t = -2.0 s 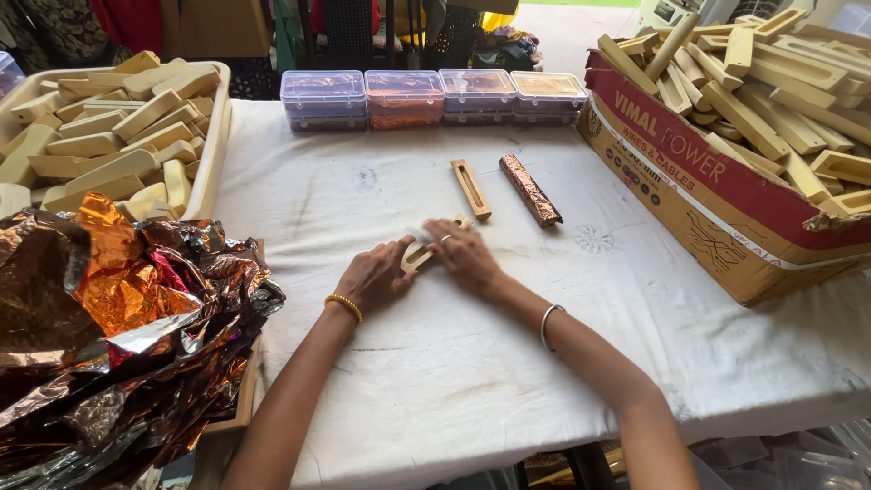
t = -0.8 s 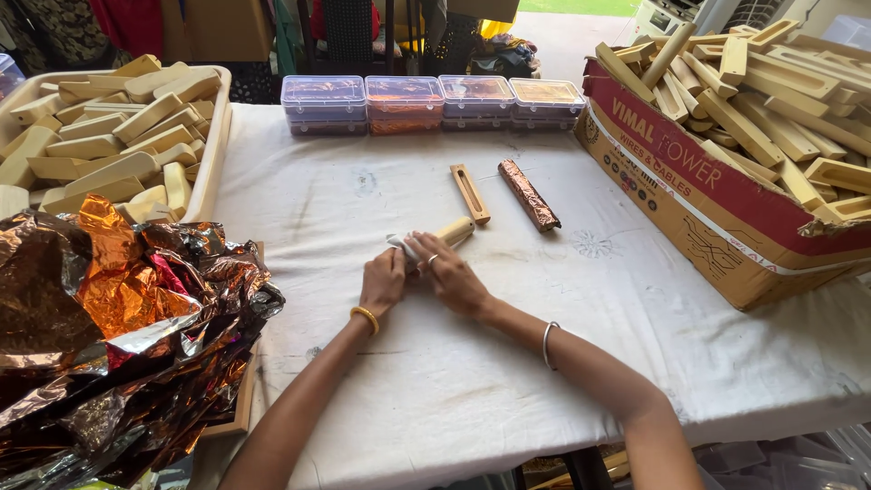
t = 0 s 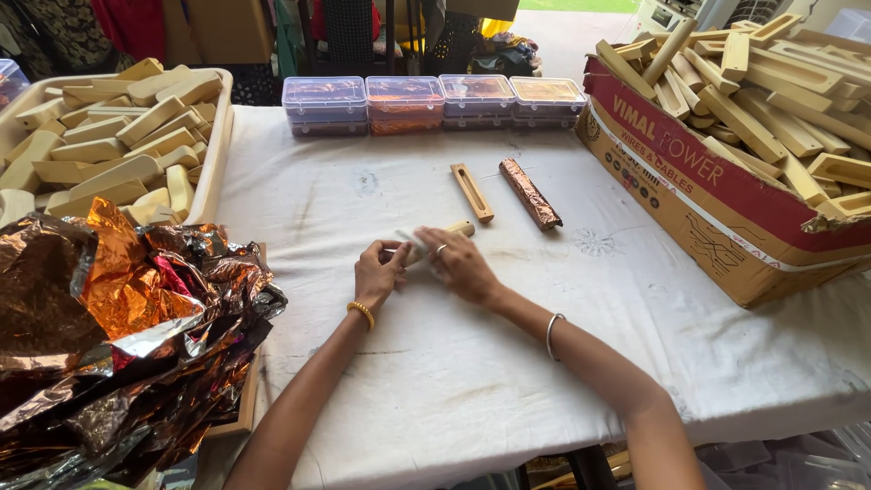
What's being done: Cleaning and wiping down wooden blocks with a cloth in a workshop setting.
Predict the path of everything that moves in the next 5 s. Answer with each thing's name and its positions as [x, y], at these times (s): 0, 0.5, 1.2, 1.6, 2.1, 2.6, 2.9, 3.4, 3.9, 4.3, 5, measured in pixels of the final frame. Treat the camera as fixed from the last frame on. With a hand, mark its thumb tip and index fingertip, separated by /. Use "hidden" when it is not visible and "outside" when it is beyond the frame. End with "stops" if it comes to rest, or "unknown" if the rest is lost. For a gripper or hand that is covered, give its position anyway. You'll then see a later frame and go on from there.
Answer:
pale slotted wooden block: [437, 244] [433, 249] [437, 246] [434, 243] [431, 251] [413, 233] [420, 231] [442, 256] [436, 266] [433, 252] [433, 261]
small white cloth: [415, 248] [419, 249] [459, 228] [459, 223] [450, 229] [438, 258] [458, 227] [472, 225] [452, 235] stops
left hand: [408, 244]/[403, 248] [424, 268]/[415, 251] [414, 256]/[427, 241] [414, 256]/[415, 236] [416, 255]/[424, 243] [436, 257]/[420, 226] [424, 251]/[406, 231] [436, 272]/[428, 259] [434, 275]/[427, 265] [424, 265]/[420, 253] [429, 273]/[425, 257]
right hand: [426, 256]/[416, 231] [428, 260]/[414, 238] [472, 217]/[465, 225] [469, 220]/[462, 225] [464, 223]/[453, 222] [430, 265]/[419, 244] [466, 232]/[463, 212] [467, 229]/[472, 201] [454, 230]/[453, 223] [462, 226]/[455, 222] [460, 228]/[458, 235]

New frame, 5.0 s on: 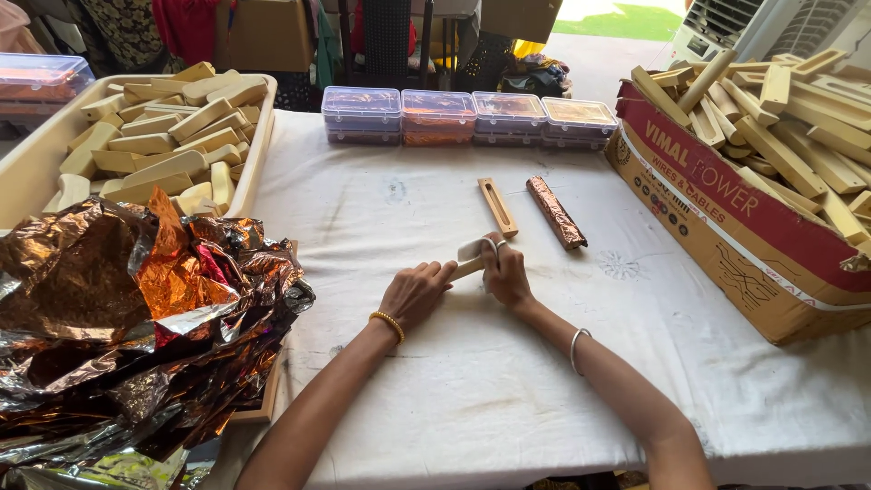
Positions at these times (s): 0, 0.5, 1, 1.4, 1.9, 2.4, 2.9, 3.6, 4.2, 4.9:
small white cloth: [475, 248] [471, 254] [472, 256] [475, 253] [469, 257] [482, 247] [466, 254] [456, 268] [455, 260] [469, 257]
left hand: [451, 283]/[448, 266] [448, 277]/[446, 259] [449, 280]/[444, 264] [439, 272]/[443, 258] [434, 270]/[443, 255] [446, 276]/[440, 248] stops
right hand: [485, 240]/[482, 247] [471, 256]/[474, 240] [473, 262]/[473, 246] [494, 234]/[480, 249] [482, 245]/[477, 250] [473, 248]/[483, 225] [463, 265]/[461, 247] [448, 276]/[457, 258] [448, 270]/[451, 256] [466, 259]/[472, 250]

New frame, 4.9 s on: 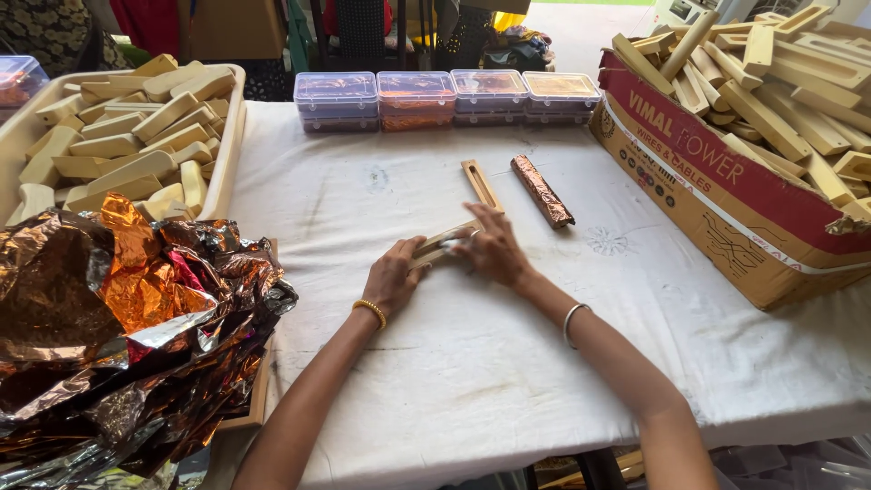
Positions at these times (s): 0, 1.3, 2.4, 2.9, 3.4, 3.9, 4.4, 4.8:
pale slotted wooden block: [444, 244] [444, 240] [446, 249] [459, 252] stops
small white cloth: [455, 245] [469, 231] [450, 238] [433, 249] [443, 249] [469, 231] [465, 234] [431, 252]
left hand: [427, 269]/[423, 239] [431, 271]/[426, 237] [440, 269]/[418, 222] [441, 275]/[427, 225] [424, 270]/[429, 229] [445, 274]/[428, 225] [437, 272]/[426, 226] [433, 273]/[428, 227]
right hand: [451, 248]/[457, 238] [462, 246]/[462, 232] [458, 242]/[451, 224] [446, 254]/[434, 239] [461, 252]/[450, 230] [482, 237]/[473, 225] [483, 228]/[473, 225] [453, 260]/[428, 245]

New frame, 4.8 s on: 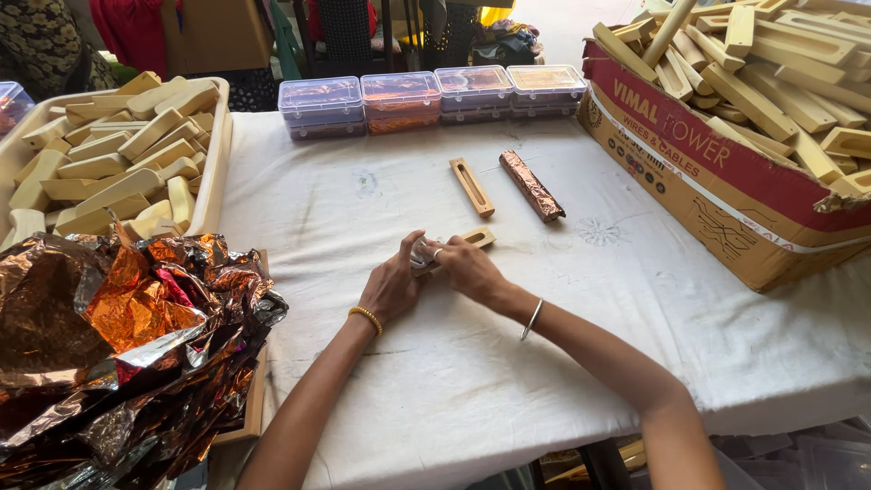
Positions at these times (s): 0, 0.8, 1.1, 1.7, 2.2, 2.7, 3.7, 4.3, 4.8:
pale slotted wooden block: [453, 252] [455, 250] [460, 248] [461, 248] [450, 246] [442, 242] stops
small white cloth: [423, 253] [447, 235] [434, 246] [438, 241] [454, 217] [438, 240] [454, 232] [467, 232] [427, 243]
left hand: [426, 274]/[418, 229] [422, 273]/[423, 229] [427, 276]/[424, 234] [426, 275]/[425, 234] [427, 265]/[418, 234] [421, 258]/[405, 226] [411, 241]/[413, 239] [415, 252]/[406, 233] [421, 256]/[411, 243]
right hand: [446, 260]/[420, 247] [468, 232]/[457, 226] [456, 244]/[437, 230] [463, 245]/[447, 227] [470, 218]/[463, 207] [455, 241]/[442, 227] [465, 245]/[455, 219] [475, 241]/[466, 216] [445, 251]/[432, 225]

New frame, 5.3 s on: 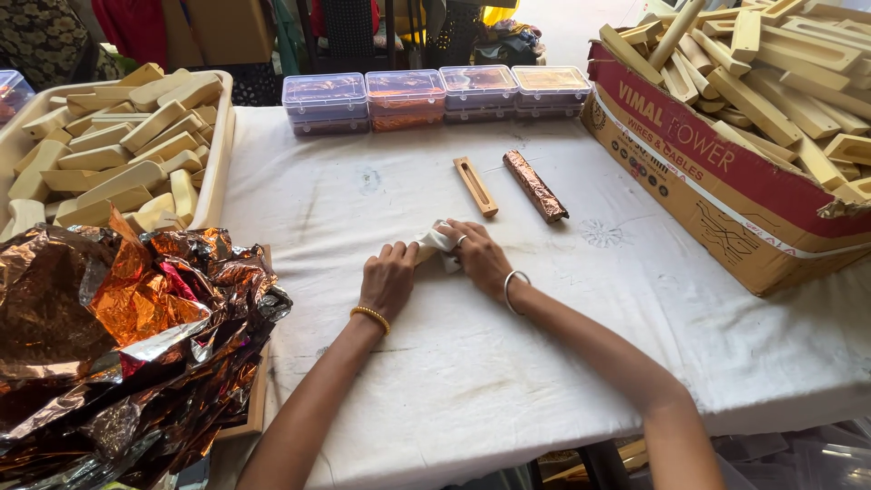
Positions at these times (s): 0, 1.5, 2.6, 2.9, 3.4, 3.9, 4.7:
pale slotted wooden block: [429, 248] [439, 247] [416, 261] [412, 251] [424, 249] [450, 249] [443, 254]
small white cloth: [438, 242] [470, 243] [453, 251] [468, 241] [469, 236] [477, 230] [476, 233]
left hand: [412, 258]/[411, 247] [426, 261]/[425, 244] [418, 267]/[426, 249] [421, 249]/[422, 239] [421, 244]/[416, 241] [437, 265]/[440, 248] [432, 256]/[435, 251]
right hand: [455, 248]/[441, 223] [484, 211]/[455, 226] [462, 228]/[452, 240] [486, 211]/[456, 221] [460, 226]/[452, 235] [491, 211]/[464, 229] [483, 207]/[462, 236]

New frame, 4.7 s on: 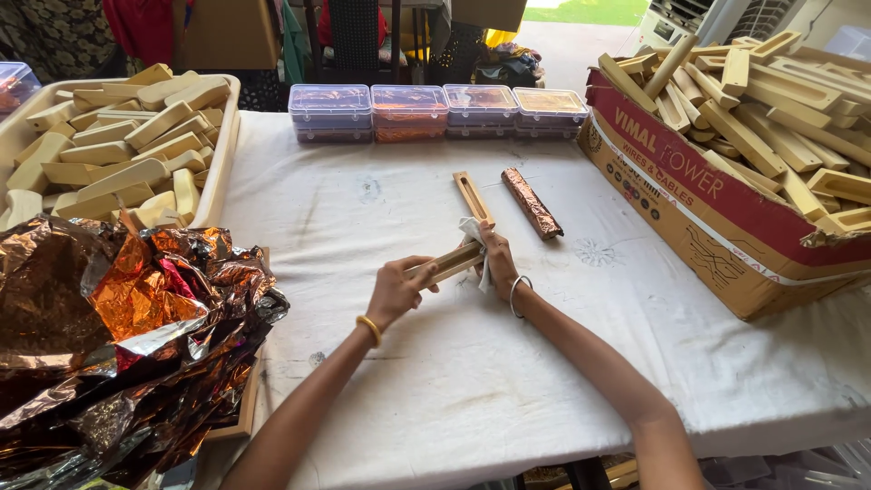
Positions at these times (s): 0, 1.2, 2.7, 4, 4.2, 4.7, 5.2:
pale slotted wooden block: [444, 264] [440, 273] [367, 242] [342, 260] stops
tan slotted wooden block: [474, 200] [474, 200] [451, 220] [438, 248] [444, 251] [447, 252] [460, 260]
small white cloth: [478, 245] [474, 253] [479, 243] [480, 237] [457, 248] [461, 244] [442, 271]
left hand: [434, 266]/[437, 261] [434, 281]/[432, 273] [365, 256]/[346, 223] [418, 278]/[412, 251] [423, 282]/[415, 249] [427, 284]/[422, 258] [428, 288]/[428, 260]
right hand: [486, 220]/[464, 248] [472, 228]/[454, 245] [467, 247]/[475, 227] [474, 241]/[486, 228] [454, 256]/[458, 247] [470, 249]/[458, 243] [443, 275]/[439, 262]

